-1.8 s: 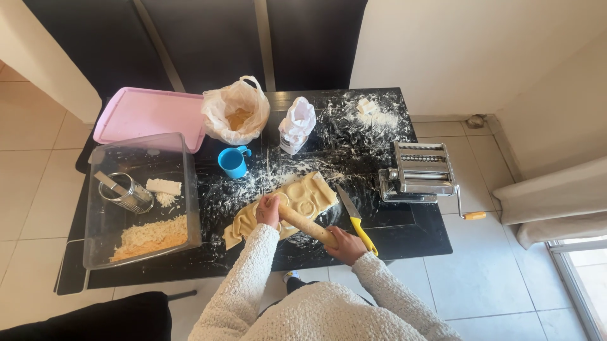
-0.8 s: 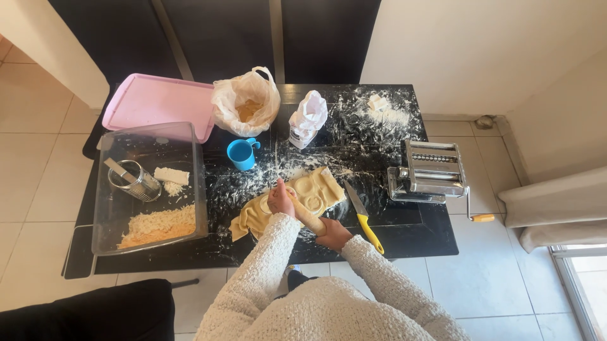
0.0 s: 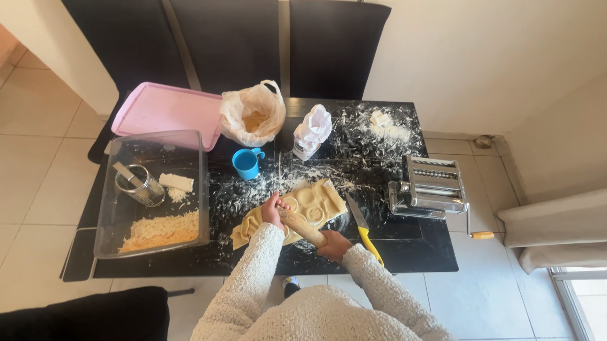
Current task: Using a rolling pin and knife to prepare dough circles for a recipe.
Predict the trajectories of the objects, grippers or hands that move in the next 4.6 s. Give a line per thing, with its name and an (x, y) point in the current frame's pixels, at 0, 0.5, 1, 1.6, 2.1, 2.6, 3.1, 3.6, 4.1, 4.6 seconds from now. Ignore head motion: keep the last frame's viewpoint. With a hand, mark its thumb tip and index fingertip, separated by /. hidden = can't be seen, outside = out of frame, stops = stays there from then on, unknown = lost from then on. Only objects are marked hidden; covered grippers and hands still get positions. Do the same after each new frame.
wooden rolling pin: (320, 241) (325, 234) (336, 242) (324, 233) (317, 235) (324, 237) stops
left hand: (275, 192)/(277, 202) (269, 199)/(272, 202) (260, 226)/(257, 227) (265, 230)/(262, 225) (302, 217)/(294, 200) (294, 223)/(290, 203) (290, 223)/(289, 205) (292, 217)/(293, 199) (286, 229)/(274, 212) (295, 216)/(286, 198)
right hand: (318, 253)/(317, 246) (321, 245)/(327, 226) (334, 254)/(337, 232) (326, 248)/(328, 232) (320, 251)/(322, 234) (334, 264)/(338, 247) (335, 266)/(341, 251) (338, 264)/(342, 251) (336, 268)/(338, 256) (332, 266)/(335, 253)

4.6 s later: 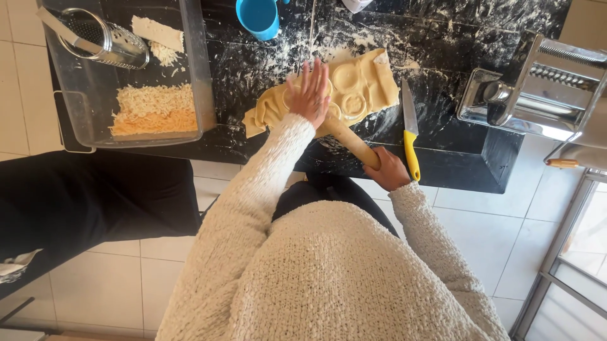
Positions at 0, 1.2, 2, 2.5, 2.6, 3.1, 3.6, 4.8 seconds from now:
wooden rolling pin: (369, 158) (443, 110) (453, 103) stops
yellow-handled knife: (411, 132) (411, 132) (423, 119) (426, 116) (428, 114) (443, 96) (447, 80) (397, 65)
left hand: (333, 90)/(325, 65) (328, 110)/(330, 86) (330, 107)/(327, 81) (331, 108)/(325, 79) (331, 107)/(324, 79) (332, 105)/(326, 81) (332, 114)/(328, 86) (337, 117)/(328, 95)
right hand: (364, 168)/(372, 153) (432, 121)/(456, 113) (409, 128)/(425, 122) (422, 116)/(436, 110) (421, 118)/(438, 109) (424, 107)/(438, 97) (433, 94)/(444, 87) (434, 44)/(436, 36)

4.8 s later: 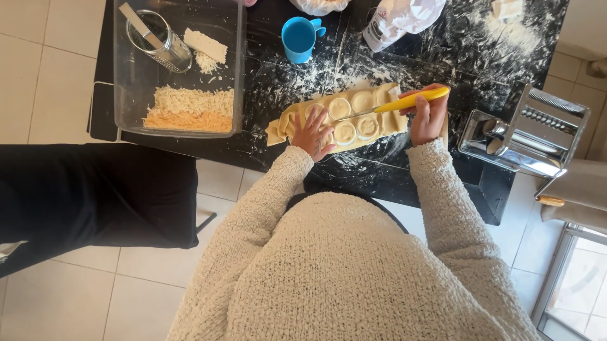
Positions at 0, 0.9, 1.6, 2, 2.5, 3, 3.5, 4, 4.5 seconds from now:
wooden rolling pin: (445, 135) (445, 135) (445, 135) (445, 135) (445, 135) (424, 148) (419, 155) (418, 163) (405, 170)
yellow-handled knife: (395, 105) (391, 101) (445, 115) (461, 133) (455, 134) (443, 143) stops
dough sheet with circle imprints: (337, 120) (337, 120) (337, 120) (337, 120) (337, 120) (330, 114) (323, 117) (324, 129) (327, 142)
left hand: (335, 147)/(329, 127) (335, 141)/(326, 125) (335, 143)/(331, 122) (341, 136)/(337, 115) (343, 135)/(351, 105) (346, 132)/(352, 105) (347, 136)/(361, 114) (347, 165)/(358, 138) (345, 133)/(350, 113)
right hand: (424, 93)/(426, 87) (414, 92)/(417, 86) (479, 121)/(488, 120) (446, 157)/(446, 154) (434, 156)/(445, 148) (416, 159)/(434, 159) (417, 162)/(426, 165) (409, 170)/(413, 169) (397, 179)/(405, 178)

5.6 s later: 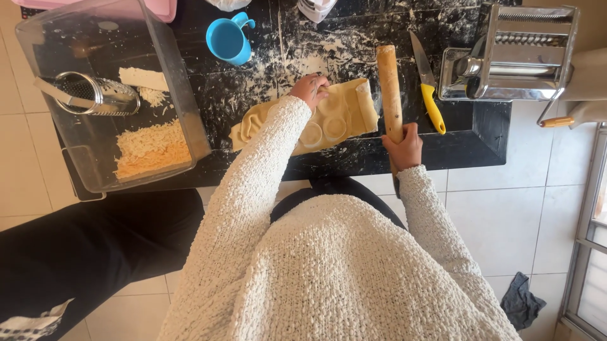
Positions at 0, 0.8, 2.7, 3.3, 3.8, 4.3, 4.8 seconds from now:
wooden rolling pin: (394, 128) (370, 149) (402, 111) (387, 134) (380, 139) (383, 137) (381, 133)
dough sheet with circle imprints: (306, 119) (292, 109) (303, 97) (295, 113) (287, 114) (294, 113) (296, 110)
left hand: (328, 96)/(325, 85) (307, 96)/(292, 73) (340, 127)/(338, 95) (336, 138)/(335, 108) (336, 131)/(331, 106) (332, 138)/(335, 114) (334, 142)/(335, 113)
right hand: (382, 136)/(400, 130) (372, 169)/(376, 142) (395, 124)/(408, 105) (379, 147)/(394, 126) (374, 155)/(388, 133) (376, 152)/(389, 131) (377, 149)/(386, 129)

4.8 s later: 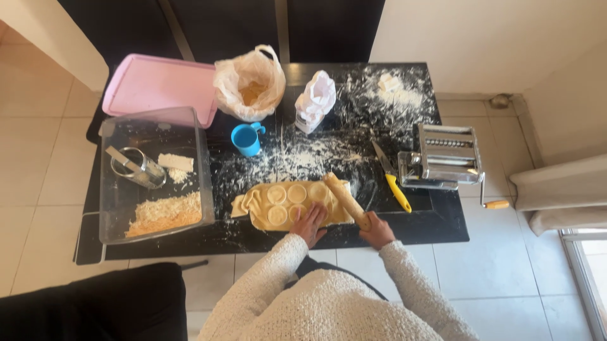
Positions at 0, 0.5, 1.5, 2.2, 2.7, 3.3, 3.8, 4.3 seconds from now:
wooden rolling pin: (361, 219) (361, 209) (351, 203) (362, 216) (363, 206) stops
yellow-handled knife: (390, 176) (390, 176) (390, 176) (390, 176) (390, 176) (390, 176) (382, 177) (379, 182)
left hand: (325, 231)/(324, 206) (300, 189)/(284, 171) (307, 188)/(291, 169) (325, 200)/(315, 177) (327, 229)/(332, 212) (319, 224)/(313, 199) (310, 227)/(311, 204) (312, 226)/(313, 203)
right hand: (360, 232)/(365, 216) (363, 218)/(359, 203) (358, 213)/(357, 203) (360, 233)/(370, 222) (360, 219)/(369, 204) (373, 205)/(380, 197) (379, 203)/(390, 190) (379, 204)/(390, 194)

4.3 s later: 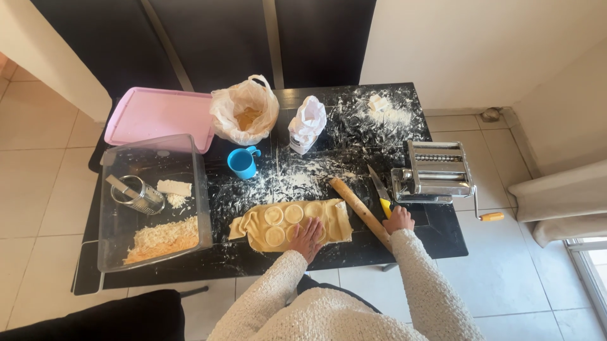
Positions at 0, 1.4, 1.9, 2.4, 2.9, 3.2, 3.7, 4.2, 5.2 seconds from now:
yellow-handled knife: (384, 200) (365, 212) (364, 216) (362, 215) (359, 210) (357, 208) (355, 207) (363, 212) (370, 219)
left hand: (321, 245)/(321, 222) (322, 223)/(318, 207) (317, 221)/(318, 220) (315, 234)/(312, 225) (322, 248)/(312, 228) (322, 248)/(313, 228) (323, 246)/(317, 227) (321, 247)/(318, 233) (323, 250)/(318, 233)
right hand: (386, 222)/(396, 211) (387, 207)/(385, 207) (357, 215)/(353, 212) (359, 210)/(357, 211) (353, 209)/(351, 210) (351, 207)/(349, 207) (348, 206)/(346, 207) (359, 208)/(356, 210) (364, 214)/(361, 217)

